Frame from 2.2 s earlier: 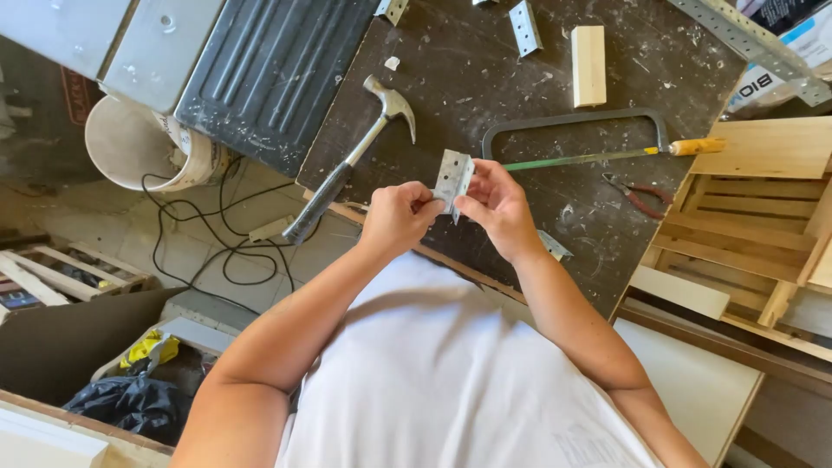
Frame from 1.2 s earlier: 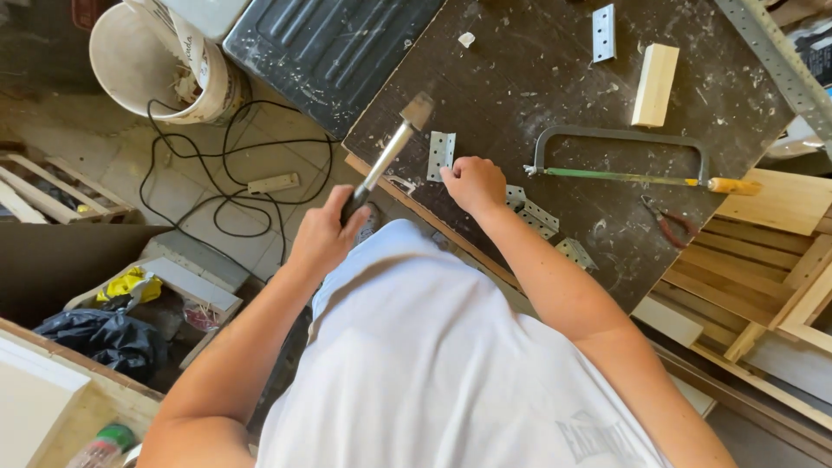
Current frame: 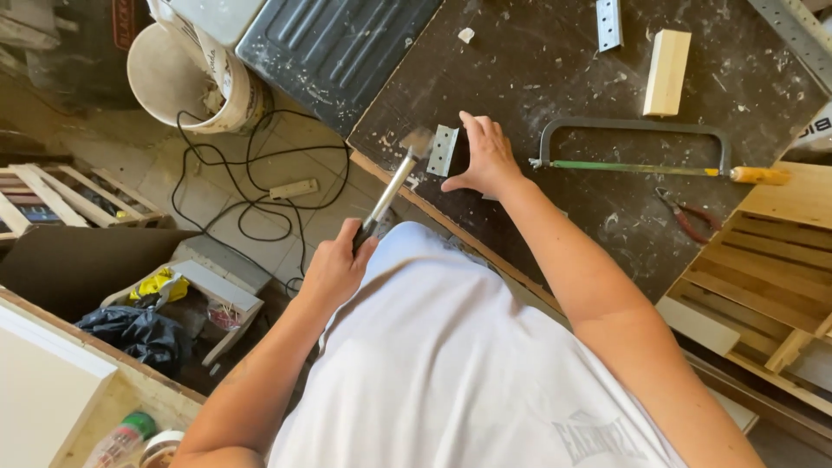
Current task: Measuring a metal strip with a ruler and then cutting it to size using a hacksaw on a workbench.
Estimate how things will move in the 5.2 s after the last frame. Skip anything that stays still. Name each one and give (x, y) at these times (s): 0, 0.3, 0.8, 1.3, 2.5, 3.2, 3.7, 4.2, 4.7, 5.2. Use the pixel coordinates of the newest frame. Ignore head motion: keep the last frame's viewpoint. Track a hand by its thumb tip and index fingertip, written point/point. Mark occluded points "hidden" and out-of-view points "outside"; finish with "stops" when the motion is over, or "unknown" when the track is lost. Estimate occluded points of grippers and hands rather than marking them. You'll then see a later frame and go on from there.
claw hammer: (387, 199) (395, 205) (398, 200) (402, 203) (398, 211) (373, 209) (344, 195) (297, 195) (347, 198) (353, 217)
perforated metal angle bracket: (445, 151) (445, 146) (446, 144) (447, 143) (447, 145) (492, 127) stops
perforated metal angle bracket: outside outside outside outside outside outside outside outside (481, 74) (442, 151)
left hand: (374, 239)/(363, 240) (379, 245)/(369, 247) (381, 243)/(369, 246) (382, 244)/(370, 244) (377, 250)/(365, 248) (368, 249)/(363, 248) (345, 239)/(345, 240) (306, 245)/(311, 247) (348, 234)/(352, 232) (355, 252)/(354, 246)
right hand: (441, 191)/(465, 116) (444, 180)/(455, 124) (449, 177)/(456, 126) (452, 176)/(459, 125) (449, 183)/(461, 127) (485, 156)/(512, 106) (461, 71)/(473, 36) outside (497, 66)/(501, 50) (451, 135)/(450, 118)

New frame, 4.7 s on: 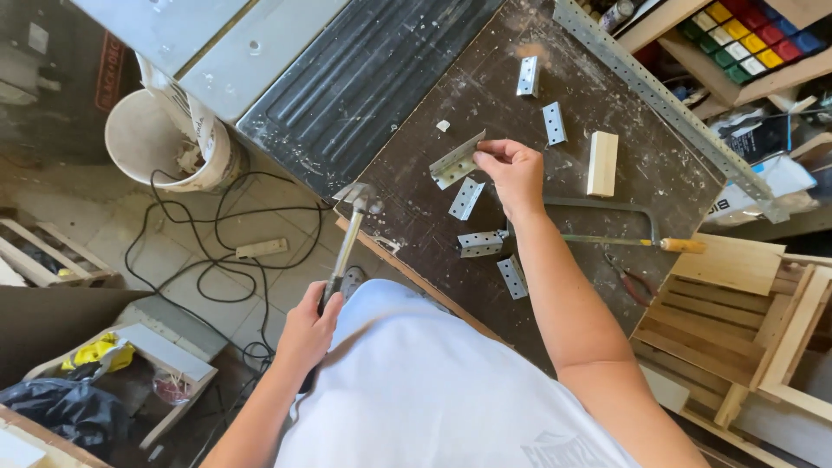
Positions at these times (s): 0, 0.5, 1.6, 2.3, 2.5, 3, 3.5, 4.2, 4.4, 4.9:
claw hammer: (341, 263) (346, 278) (389, 242) (366, 247) (360, 255) (395, 274) (401, 276) (373, 255) (353, 270) (323, 278)
perforated metal angle bracket: (458, 160) (421, 221) (419, 224) (429, 216) (437, 212) (437, 216) (437, 211) (456, 188) stops
perforated metal angle bracket: (528, 77) (528, 77) (528, 77) (528, 77) (528, 77) (528, 77) (528, 77) (528, 77) (528, 77) (501, 111)
left hand: (338, 296)/(339, 294) (343, 313)/(341, 308) (379, 276)/(366, 283) (366, 281)/(355, 286) (358, 290)/(351, 291) (385, 307)/(375, 306) (388, 311)/(373, 309) (367, 296)/(360, 297) (356, 302)/(350, 302) (328, 314)/(325, 312)
right hand: (472, 155)/(475, 143) (429, 207)/(429, 192) (422, 239)/(433, 247) (436, 237)/(444, 249) (439, 225)/(453, 244) (438, 246)/(438, 181) (443, 241)/(436, 183) (470, 169)/(492, 135) (507, 132)/(528, 111) (521, 94)/(519, 94)

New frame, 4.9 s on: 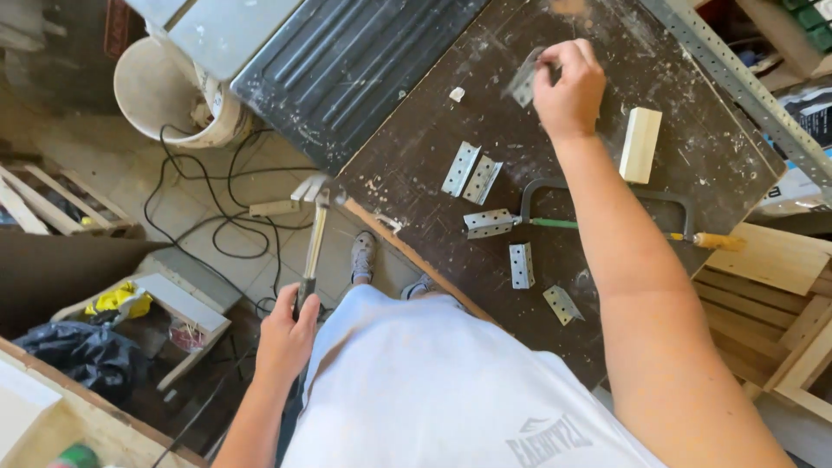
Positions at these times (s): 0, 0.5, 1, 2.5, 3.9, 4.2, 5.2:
claw hammer: (312, 260) (307, 247) (355, 233) (375, 227) (374, 256) (379, 261) (371, 215)
perforated metal angle bracket: (526, 78) (416, 188) stops
left hand: (314, 299)/(313, 295) (305, 286)/(309, 280) (348, 270)/(342, 268) (362, 261)/(349, 270) (362, 294)/(346, 302) (366, 290)/(353, 297) (363, 246)/(347, 256)
right hand: (547, 62)/(544, 61) (415, 188)/(414, 157) (420, 208)/(431, 217) (425, 228)/(427, 166) (422, 220)/(427, 172) (424, 219)/(428, 173) (412, 228)/(432, 176)

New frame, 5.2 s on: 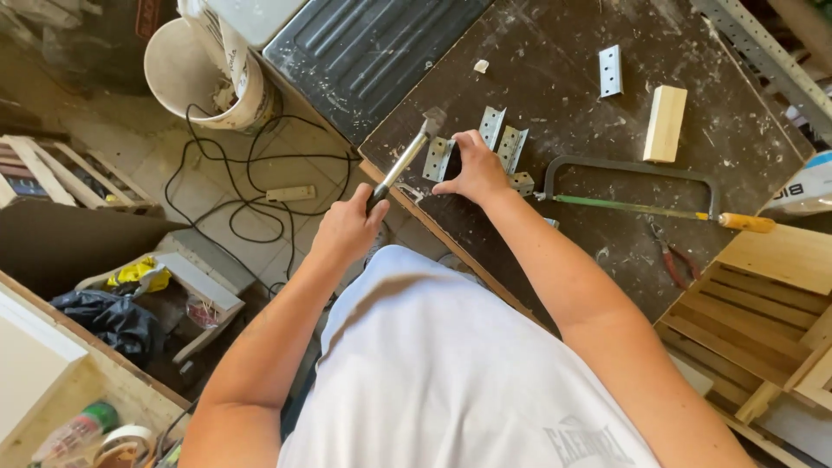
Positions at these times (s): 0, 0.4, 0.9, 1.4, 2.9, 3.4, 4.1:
claw hammer: (397, 172) (345, 206) (338, 216) (359, 208) (384, 189) (381, 185) (378, 125)
perforated metal angle bracket: (438, 159) (448, 171) (447, 177) (428, 165) (423, 166) (424, 167) (468, 184)
left hand: (388, 202)/(371, 213) (342, 240)/(338, 244) (330, 254)/(330, 255) (348, 246)/(347, 249) (376, 221)/(361, 235) (374, 221)/(357, 226) (385, 157)/(366, 134)
right hand: (434, 194)/(455, 143) (446, 154)/(447, 136) (455, 163)/(452, 162) (452, 199)/(448, 139) (432, 195)/(432, 143) (433, 194)/(434, 142) (452, 214)/(492, 164)

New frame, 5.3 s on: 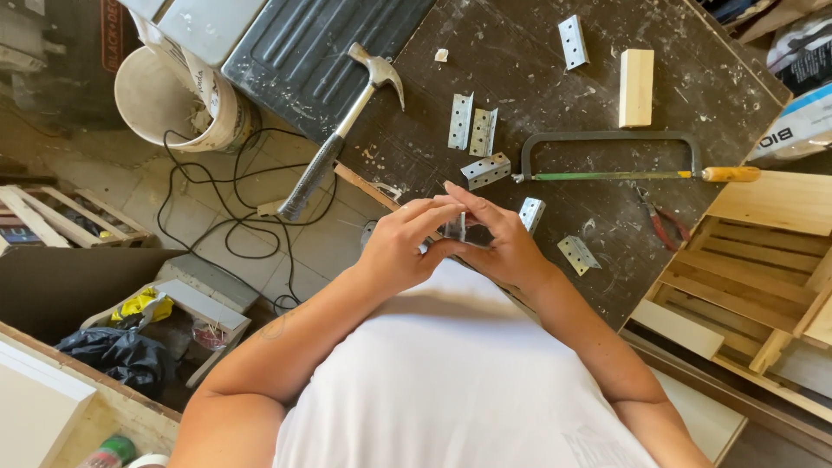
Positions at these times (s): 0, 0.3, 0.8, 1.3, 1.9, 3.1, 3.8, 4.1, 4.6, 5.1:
perforated metal angle bracket: (451, 227) (467, 237) (474, 239) (438, 200) (425, 144) (419, 150) stops
perforated metal angle bracket: (572, 42) (572, 42) (572, 42) (572, 42) (567, 37) (462, 234) (434, 189) (443, 190) (439, 189) (436, 187)
perforated metal angle bracket: (530, 214) (530, 214) (530, 214) (530, 214) (530, 214) (530, 214) (535, 222) (528, 221) (521, 230) (523, 234)
left hand: (464, 242)/(461, 209) (490, 258)/(476, 217) (486, 259)/(481, 229) (455, 210)/(444, 175) (438, 154)/(420, 120) (447, 250)/(452, 218) (424, 204)/(423, 178) (447, 210)/(446, 182) (463, 203)/(468, 169) (433, 206)/(435, 177)
right hand: (445, 246)/(451, 186) (443, 246)/(454, 204) (446, 254)/(460, 222) (469, 214)/(485, 154) (564, 57)/(584, 44) (479, 247)/(482, 222) (520, 253)/(560, 198) (516, 248)/(545, 199) (507, 259)/(539, 210) (512, 260)/(544, 213)

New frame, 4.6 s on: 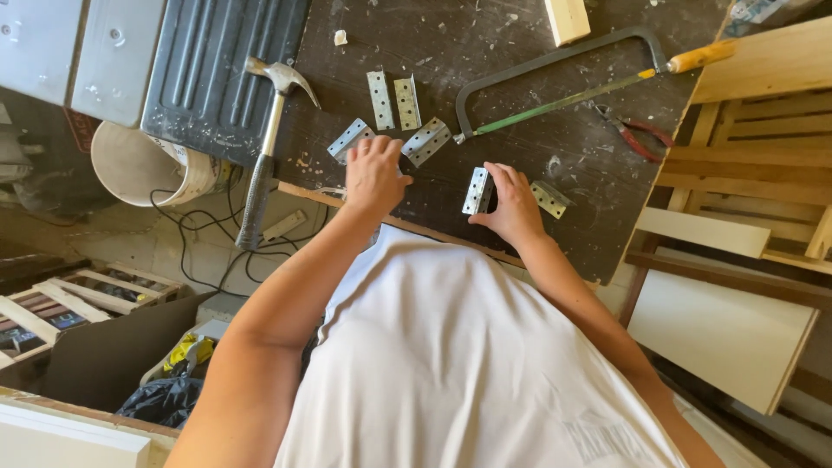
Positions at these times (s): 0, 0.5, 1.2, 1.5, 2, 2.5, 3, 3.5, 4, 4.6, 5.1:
perforated metal angle bracket: (383, 174) (382, 173) (449, 189) (463, 194) stops
perforated metal angle bracket: (426, 142) (426, 142) (426, 142) (425, 137) (430, 170) stops
perforated metal angle bracket: (477, 191) (480, 194) (519, 205) stops
perforated metal angle bracket: (550, 199) (550, 199) (543, 196) (540, 195) (533, 205) stops
left hand: (409, 182)/(401, 146) (382, 194)/(372, 165) (444, 210)/(449, 170) (434, 180)/(432, 146) (436, 199)/(429, 185) (524, 275)/(539, 261) (486, 263)/(498, 264) (574, 307)/(578, 312) outside outside (773, 199)/(754, 178)
right hand: (470, 225)/(487, 165) (475, 224)/(492, 167) (522, 236)/(524, 180) (536, 232)/(547, 176) (544, 201)/(556, 166) (564, 241)/(573, 232) (547, 341)/(556, 337) (580, 376)/(588, 373) (676, 428)/(684, 423) (706, 393)/(702, 390) (797, 315)/(790, 314)

